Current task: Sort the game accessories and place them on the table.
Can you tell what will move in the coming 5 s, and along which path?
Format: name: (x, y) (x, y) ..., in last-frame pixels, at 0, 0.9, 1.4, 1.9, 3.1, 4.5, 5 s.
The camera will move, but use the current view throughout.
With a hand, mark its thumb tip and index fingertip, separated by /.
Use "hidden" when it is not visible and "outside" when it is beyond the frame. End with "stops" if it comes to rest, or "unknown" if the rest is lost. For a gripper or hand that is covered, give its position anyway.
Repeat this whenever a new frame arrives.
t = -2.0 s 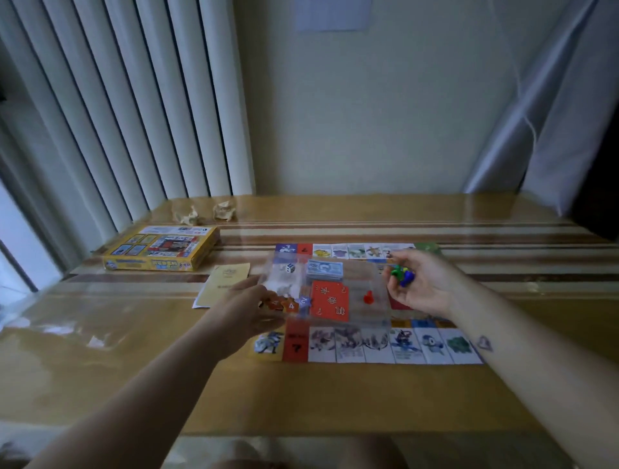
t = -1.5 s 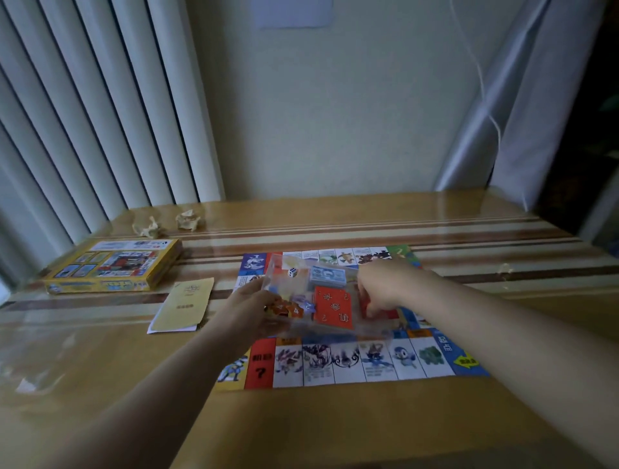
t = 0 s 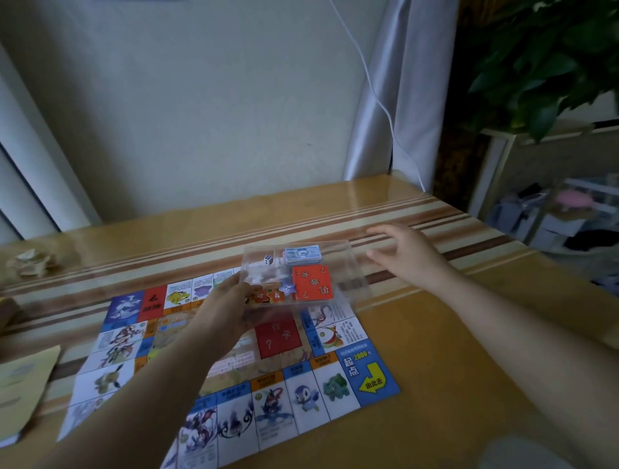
clear plastic tray: (303, 278) (220, 358) (207, 360) stops
bunch of colorful star tokens: (270, 293) (207, 373) (197, 386) (197, 384) (211, 372) (240, 338) (269, 323)
left hand: (256, 287)/(258, 272) (178, 359)/(195, 344) (156, 401)/(171, 382) (162, 400)/(162, 383) (195, 390)/(194, 384) (211, 318)/(218, 312) (204, 378)/(212, 365)
right hand: (365, 249)/(365, 228) (208, 373)/(200, 363) (194, 396)/(169, 380) (189, 406)/(164, 387) (198, 401)/(191, 382) (227, 311)/(206, 321) (252, 301)/(241, 305)

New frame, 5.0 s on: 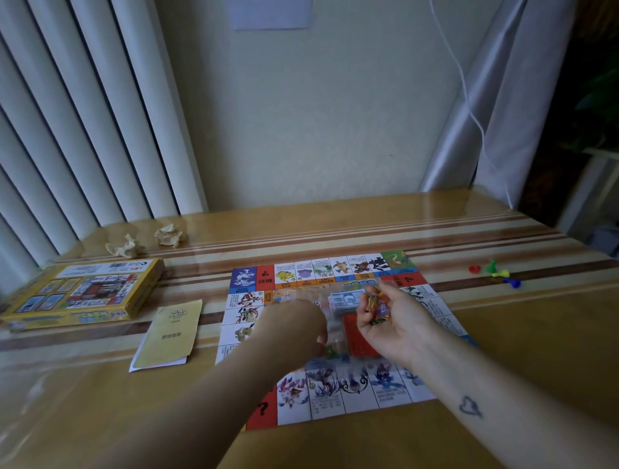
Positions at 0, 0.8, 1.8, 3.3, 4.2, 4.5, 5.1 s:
bunch of colorful star tokens: (376, 307) (383, 308) (389, 307) (381, 321) hidden hidden (516, 301)
left hand: (327, 340)/(329, 332) (326, 348)/(338, 335) (294, 359)/(302, 352) (351, 283)/(354, 280) (433, 302)/(432, 300) (419, 301)/(426, 297) (398, 295)/(409, 295)
right hand: (370, 283)/(361, 285) (375, 283)/(376, 291) (378, 280)/(376, 288) (370, 297)/(375, 275) (507, 261)/(497, 280) (490, 291)/(493, 297) (486, 301)/(490, 287)

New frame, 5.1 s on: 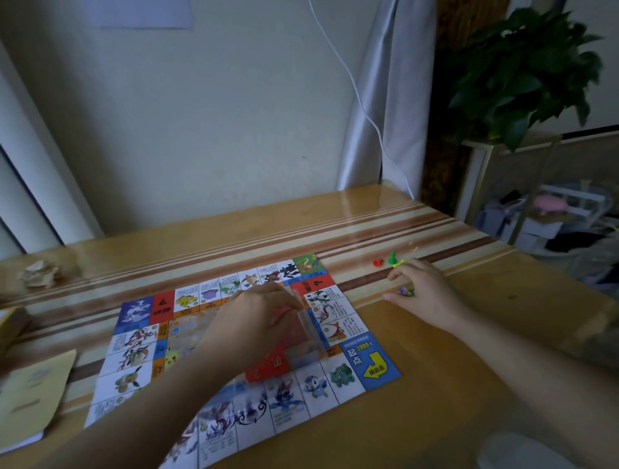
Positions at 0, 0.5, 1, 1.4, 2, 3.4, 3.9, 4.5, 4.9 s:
left hand: (291, 307)/(304, 304) (247, 389)/(246, 325) (212, 400)/(207, 334) (209, 395)/(198, 326) (189, 323)/(194, 313) (271, 299)/(277, 287) (196, 321)/(205, 316) (214, 326)/(215, 324) (213, 330)/(215, 322)
right hand: (383, 295)/(386, 280) (279, 351)/(285, 295) (253, 348)/(270, 301) (228, 349)/(229, 326) (224, 298)/(228, 295) (405, 268)/(400, 261) (235, 308)/(234, 300) (239, 310)/(247, 299) (237, 298)/(250, 311)

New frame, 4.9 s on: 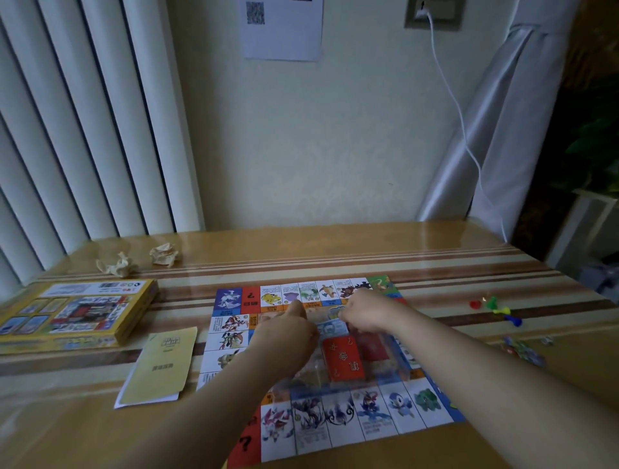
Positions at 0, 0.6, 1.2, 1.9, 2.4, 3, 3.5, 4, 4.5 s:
blue-topped play money stack: (332, 329) (331, 328) (324, 318) (302, 290) (281, 295) (279, 294) (297, 290) (321, 298) (272, 315)
pink play money: hidden hidden hidden (322, 329) (317, 326) (310, 323) (322, 297) (332, 298) (283, 300)
yellow instruction booklet: (160, 366) (160, 366) (160, 366) (160, 366) (160, 366) (160, 366) (160, 366) (160, 366) (140, 363)
left hand: (318, 338)/(315, 330) (312, 342)/(312, 330) (318, 334)/(314, 318) (309, 295)/(308, 294) (289, 300)/(290, 297) (287, 301)/(288, 298) (304, 306)/(317, 302) (327, 309)/(345, 304) (214, 336)/(220, 309)
right hand: (339, 312)/(353, 327) (342, 311)/(343, 314) (318, 322)/(330, 316) (307, 287)/(316, 289) (318, 325)/(326, 318) (302, 316)/(322, 335) (313, 288)/(312, 280) (319, 297)/(324, 282) (278, 299)/(269, 298)

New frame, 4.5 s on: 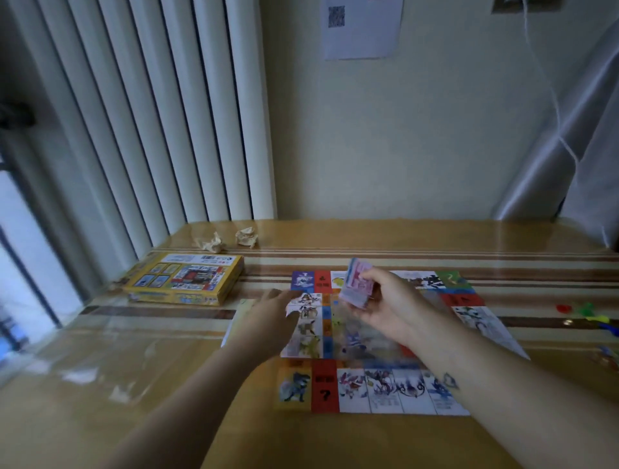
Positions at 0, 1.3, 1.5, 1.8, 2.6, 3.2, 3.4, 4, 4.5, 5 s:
blue-topped play money stack: (354, 287) (197, 381) (202, 380) stops
pink play money: (361, 278) (203, 375) (207, 371) stops
deck of game cards: (413, 336) (413, 336) (413, 336) (413, 336) (406, 336) (406, 334) (404, 329) (406, 313) (410, 289) (417, 270)
yellow instruction booklet: (238, 319) (194, 333) stops
left hand: (298, 304)/(301, 282) (175, 339)/(194, 324) (184, 333)/(201, 321) (253, 319)/(269, 309) (377, 349)/(397, 328) (379, 348)/(395, 321) (381, 344)/(394, 312) (379, 396)/(342, 316) (383, 366)/(349, 297) (385, 339)/(350, 282)
right hand: (356, 276)/(347, 275) (189, 400)/(188, 368) (187, 394)/(193, 333) (302, 329)/(295, 309) (415, 332)/(414, 329) (406, 323)/(415, 322) (400, 327)/(410, 323) (402, 312)/(411, 321) (410, 289)/(408, 287) (414, 267)/(410, 270)

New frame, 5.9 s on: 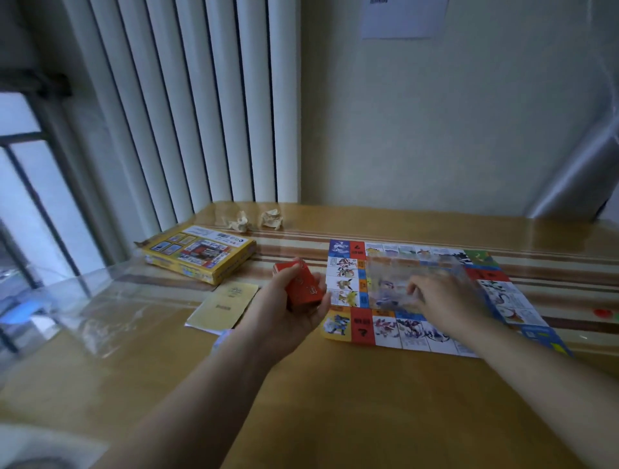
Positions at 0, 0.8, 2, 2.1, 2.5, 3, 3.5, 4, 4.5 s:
clear plastic tray: (416, 285) (198, 232) (214, 256) stops
deck of game cards: (299, 283) (134, 250) (416, 375) (414, 376) (396, 372) (341, 349) (368, 367) (420, 397) (396, 368)
red card with lettering: hidden hidden (433, 386) (433, 388) (437, 381) (423, 435) outside stops
blue character card: hidden hidden hidden hidden (393, 368) (345, 343) (374, 364) (453, 398) (478, 446)
left hand: (306, 266)/(321, 274) (135, 226)/(151, 232) (420, 374)/(423, 351) (421, 376)/(419, 350) (409, 365)/(409, 347) (354, 336)/(354, 329) (378, 370)/(384, 352) (439, 403)/(442, 379) (425, 373)/(419, 353)
right hand: (421, 294)/(406, 292) (207, 251)/(181, 248) (421, 360)/(415, 358) (421, 364)/(411, 354) (429, 359)/(413, 346) (389, 397)/(397, 383) (409, 375)/(418, 368) (439, 386)/(435, 386) (454, 430)/(451, 404)

